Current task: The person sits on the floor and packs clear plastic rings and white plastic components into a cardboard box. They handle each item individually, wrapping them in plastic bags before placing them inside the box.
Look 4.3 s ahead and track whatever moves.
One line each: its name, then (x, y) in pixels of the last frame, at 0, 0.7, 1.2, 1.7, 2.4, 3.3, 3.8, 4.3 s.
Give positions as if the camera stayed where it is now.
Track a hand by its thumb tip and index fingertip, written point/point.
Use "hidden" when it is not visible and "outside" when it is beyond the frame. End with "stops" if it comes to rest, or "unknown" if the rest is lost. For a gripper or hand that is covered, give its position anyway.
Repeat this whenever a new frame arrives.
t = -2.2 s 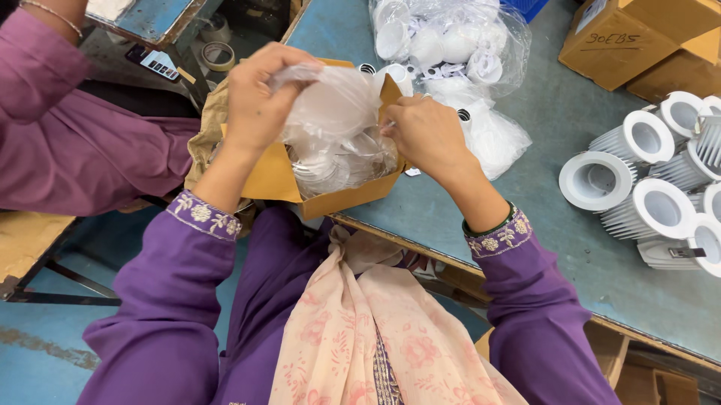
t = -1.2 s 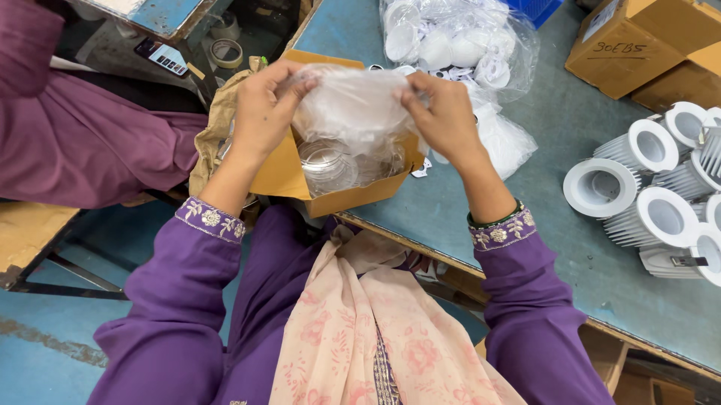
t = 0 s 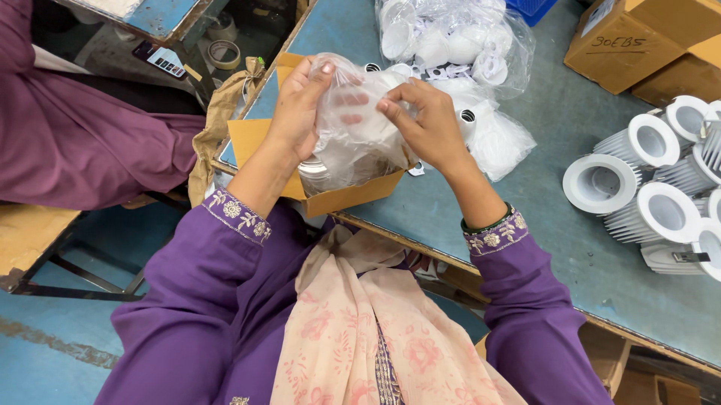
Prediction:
crumpled clear plastic bags: (355, 115) (359, 96) (375, 107) (366, 101) (354, 101) (359, 120) (357, 108) (372, 109)
left hand: (325, 65)/(336, 66) (305, 89)/(299, 95) (339, 122)/(317, 57) (367, 102)/(356, 70) (338, 95)/(341, 77) (351, 77)/(354, 79) (357, 75)/(359, 74) (363, 94)/(358, 102)
right hand: (383, 105)/(388, 105) (398, 80)/(402, 82) (388, 88)/(397, 80) (371, 92)/(377, 61) (387, 96)/(398, 87) (386, 110)/(395, 103) (393, 103)/(401, 99) (400, 111)/(409, 104)

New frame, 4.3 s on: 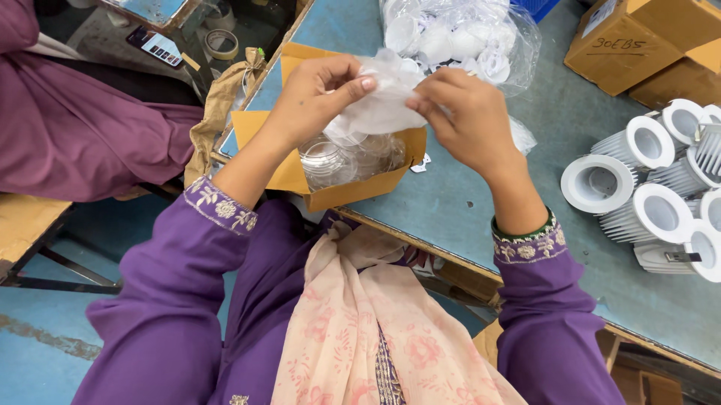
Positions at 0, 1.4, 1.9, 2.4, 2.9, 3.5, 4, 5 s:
crumpled clear plastic bags: (381, 99) (410, 116) (423, 114) (409, 105) (413, 95) (453, 126) (404, 183) (426, 143)
small clear plastic sleeve: hidden (351, 120) (358, 78) (331, 78) (344, 82) (375, 105) (388, 104) (387, 123)
clear round plastic disc: hidden hidden hidden (334, 101) (342, 108) (361, 119) (369, 120) (382, 121)
left hand: (372, 83)/(365, 92) (376, 86)/(371, 87) (351, 25)/(356, 37) (327, 34)/(333, 39) (352, 40)/(358, 50) (400, 71)/(395, 62) (412, 37)/(420, 40) (389, 132)/(394, 93)
right hand: (411, 102)/(419, 95) (431, 116)/(435, 120) (441, 102)/(452, 103) (406, 117)/(413, 109) (425, 75)/(433, 75) (469, 98)/(457, 91) (376, 172)/(373, 145) (404, 116)/(426, 109)

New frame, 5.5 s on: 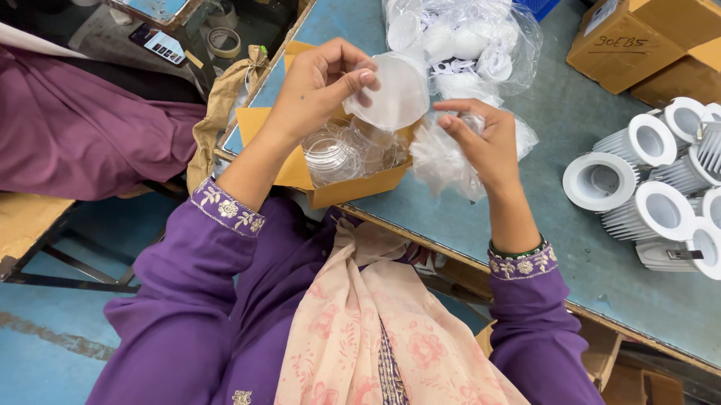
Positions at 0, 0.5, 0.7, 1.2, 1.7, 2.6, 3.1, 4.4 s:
crumpled clear plastic bags: (445, 158) (440, 145) (434, 147) (415, 155) (409, 149) (418, 118) (421, 103) (488, 150)
small clear plastic sleeve: (390, 90) (397, 100) (393, 125) (379, 127) (375, 121) (387, 114) hidden hidden
clear round plastic disc: (390, 92) (395, 103) (391, 127) (374, 129) (370, 122) (376, 117) (377, 129) hidden
left hand: (369, 77)/(368, 71) (375, 114)/(369, 90) (378, 125)/(376, 103) (374, 118)/(369, 112) (380, 148)/(380, 111) (387, 141)/(384, 91) (387, 139)/(382, 90) (404, 130)/(385, 58)
right hand: (438, 119)/(438, 111) (432, 112)/(442, 108) (416, 127)/(427, 120) (398, 134)/(409, 129) (398, 146)/(407, 138) (407, 103)/(420, 98) (408, 94)/(421, 90) (531, 120)/(519, 119)

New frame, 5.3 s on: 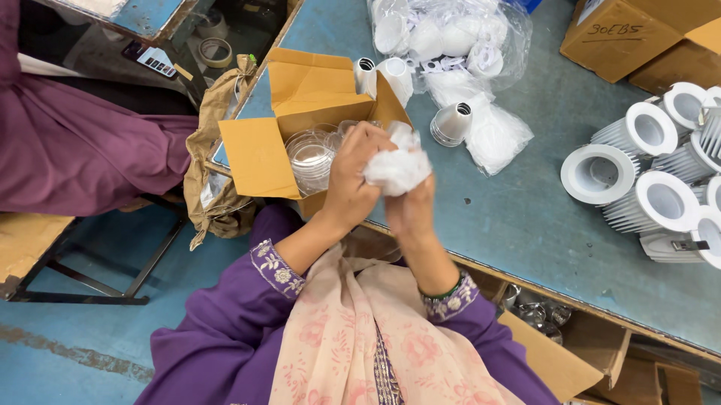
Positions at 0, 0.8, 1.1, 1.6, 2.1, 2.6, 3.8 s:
crumpled clear plastic bags: (398, 164) (406, 207) (412, 222) (277, 214) (161, 207) hidden hidden
left hand: (388, 174)/(393, 150) (409, 199)/(413, 179) (414, 256)/(429, 223) (373, 232)/(378, 242) (115, 190)/(132, 200) (261, 168)/(257, 164) (188, 187)/(201, 179)
right hand: (416, 161)/(406, 138) (411, 193)/(395, 186) (427, 192)/(403, 183) (398, 205)/(353, 209) (383, 211)/(379, 203) (400, 215)/(403, 213) (388, 218)/(391, 217)

